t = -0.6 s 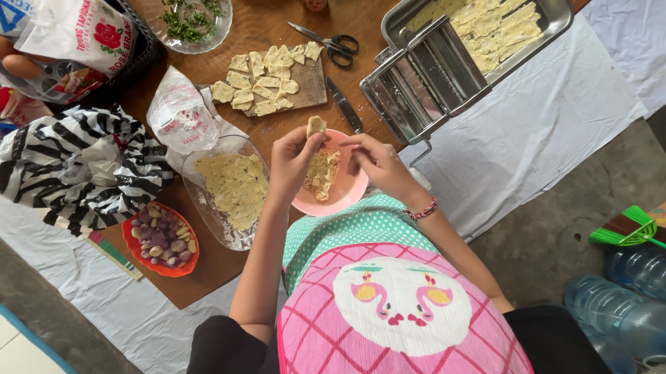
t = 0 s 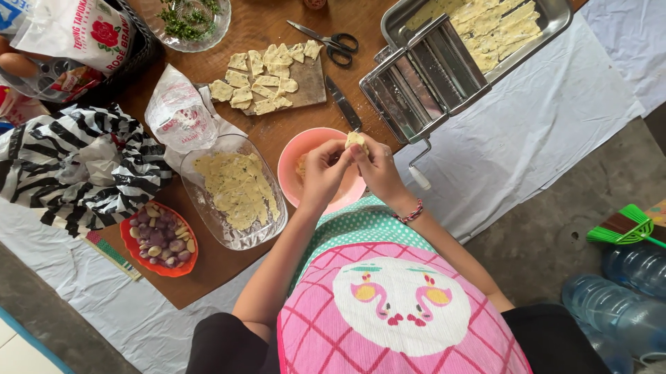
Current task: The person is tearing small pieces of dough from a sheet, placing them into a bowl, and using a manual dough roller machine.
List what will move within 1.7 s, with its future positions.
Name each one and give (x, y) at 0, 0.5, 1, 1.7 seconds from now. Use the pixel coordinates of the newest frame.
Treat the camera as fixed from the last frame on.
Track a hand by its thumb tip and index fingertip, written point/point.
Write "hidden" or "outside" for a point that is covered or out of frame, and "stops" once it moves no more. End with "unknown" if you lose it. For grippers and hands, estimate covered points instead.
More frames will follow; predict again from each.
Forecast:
small piece of dough: (355, 140) (358, 137) (362, 164) (383, 144)
left hand: (359, 145)/(360, 144) (363, 144)/(353, 149) (361, 141)/(365, 165) (393, 150)/(379, 163)
right hand: (353, 142)/(354, 162) (361, 135)/(366, 160) (367, 137)/(369, 171) (412, 127)/(393, 155)

